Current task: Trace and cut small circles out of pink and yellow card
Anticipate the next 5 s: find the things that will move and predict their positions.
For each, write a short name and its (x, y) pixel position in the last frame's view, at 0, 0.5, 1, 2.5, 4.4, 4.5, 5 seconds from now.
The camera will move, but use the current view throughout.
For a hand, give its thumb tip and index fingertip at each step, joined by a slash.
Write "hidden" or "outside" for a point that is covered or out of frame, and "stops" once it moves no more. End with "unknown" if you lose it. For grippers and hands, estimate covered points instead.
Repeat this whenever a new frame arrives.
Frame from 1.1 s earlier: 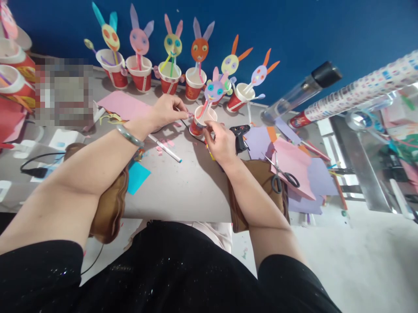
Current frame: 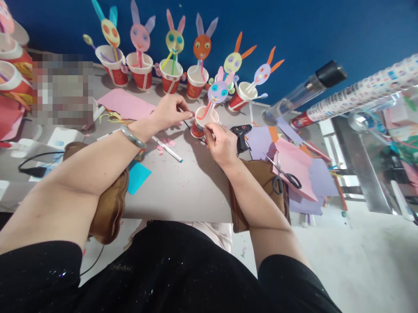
red paper cup with purple bunny puppet: (203, 122) (203, 121) (205, 121) (205, 121) (204, 122) (204, 122) (222, 108)
right hand: (204, 128)/(202, 130) (205, 128)/(202, 130) (206, 128)/(205, 128) (206, 129)/(205, 129) (205, 130)/(205, 131) (206, 129)/(205, 131) (240, 110)/(233, 115)

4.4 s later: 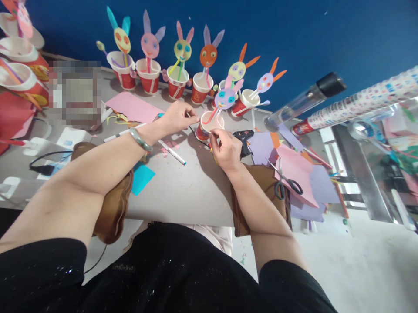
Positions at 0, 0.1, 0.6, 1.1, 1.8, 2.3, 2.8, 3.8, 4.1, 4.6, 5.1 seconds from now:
red paper cup with purple bunny puppet: (208, 126) (208, 126) (226, 114) (221, 116) (217, 118) (214, 119) (218, 113) (211, 104) stops
right hand: (210, 134)/(209, 135) (210, 133)/(209, 135) (245, 117)/(237, 120) (236, 121)/(231, 123) (228, 126)/(225, 128) (222, 128)/(219, 128) (220, 120)/(219, 121) (214, 108)/(212, 110) (213, 111)/(213, 104) (212, 109)/(211, 107) (213, 111)/(214, 100)

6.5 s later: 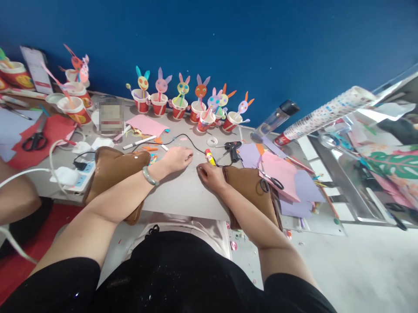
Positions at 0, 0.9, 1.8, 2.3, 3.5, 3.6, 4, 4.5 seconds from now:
black-handled scissors: (268, 180) (268, 180) (268, 180) (268, 180) (262, 180) (262, 180) (289, 170) (256, 163)
left hand: (189, 156)/(188, 158) (188, 153)/(188, 156) (187, 155)/(187, 157) (189, 155)/(189, 157) (188, 155)/(187, 158) (189, 155)/(188, 158) (190, 157)/(188, 160) (194, 173)/(195, 175)
right hand: (199, 168)/(197, 168) (198, 170)/(196, 170) (196, 175)/(193, 172) (259, 185)/(254, 181) (262, 187)/(265, 181) (262, 186)/(264, 181) (283, 178)/(287, 173) (256, 168)/(259, 165)

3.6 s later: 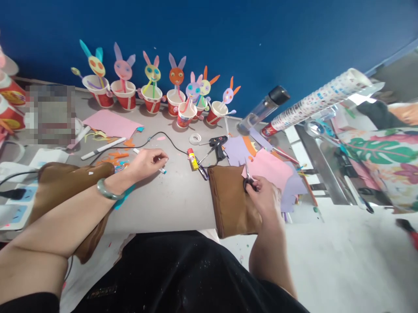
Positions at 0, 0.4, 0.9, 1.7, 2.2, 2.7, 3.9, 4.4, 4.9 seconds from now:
black-handled scissors: (248, 178) (276, 170) (242, 161) (234, 158) stops
pink card sheet: (270, 170) (270, 170) (270, 170) (270, 171) (269, 171) (267, 171) (177, 186) (170, 189) (168, 197)
white marker with teal tip: (150, 161) (150, 161) (150, 161) (150, 161) (152, 160) (143, 156) (139, 157) stops
left hand: (166, 160)/(166, 163) (168, 162)/(167, 165) (174, 180)/(175, 182) (177, 183)/(179, 182) (155, 160)/(161, 155) (151, 161)/(157, 164) (174, 183)/(177, 177) (182, 187)/(178, 184) (185, 201)/(187, 183)
right hand: (248, 185)/(250, 177) (270, 178)/(273, 171) (242, 166)/(245, 161) unknown

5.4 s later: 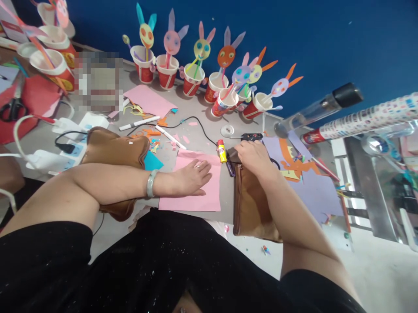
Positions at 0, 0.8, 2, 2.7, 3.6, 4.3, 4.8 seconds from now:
pink card sheet: (192, 182) (203, 179) (203, 179) (203, 180) (209, 194) (208, 192) (206, 191)
clear pen with black grip: (229, 166) (241, 136) (237, 127) (245, 142) (206, 154) (215, 156) (213, 156)
small clear plastic ring: (227, 130) (227, 130) (227, 129) (231, 146) (199, 161) (207, 158) (206, 159)
left hand: (204, 191)/(209, 173) (200, 189)/(207, 167) (205, 179)/(202, 179) (201, 195)/(207, 179) (198, 178)/(199, 181) (201, 165)/(204, 150) (190, 154)/(195, 146)
right hand: (240, 150)/(236, 151) (231, 153)/(230, 148) (231, 135)/(227, 132) (235, 159)/(229, 155) (205, 169)/(199, 168) (205, 167)/(205, 169) (203, 168)/(203, 169)

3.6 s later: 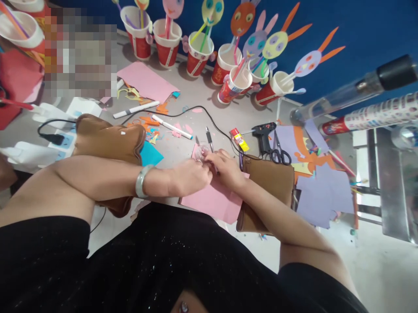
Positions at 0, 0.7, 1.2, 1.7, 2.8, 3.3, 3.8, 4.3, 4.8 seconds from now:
clear pen with black grip: (211, 146) (220, 148) (218, 148) (216, 147) (218, 143) (218, 144) (220, 146) (219, 156) (219, 157)
small clear plastic ring: (203, 154) (211, 151) (210, 152) (201, 152) stops
left hand: (201, 173)/(202, 174) (205, 158)/(209, 141) (193, 146)/(199, 136) (191, 178)/(192, 186) (194, 174)/(193, 179) (198, 167)/(199, 167) (195, 166)/(198, 164) (195, 169)/(194, 167) (195, 170)/(196, 166)
right hand: (209, 162)/(202, 161) (209, 161)/(209, 163) (207, 161)/(207, 162) (205, 162)/(204, 160) (197, 160)/(206, 151) (198, 160)/(206, 151) (200, 161)/(207, 153) (201, 162)/(205, 158) (201, 162)/(205, 158)

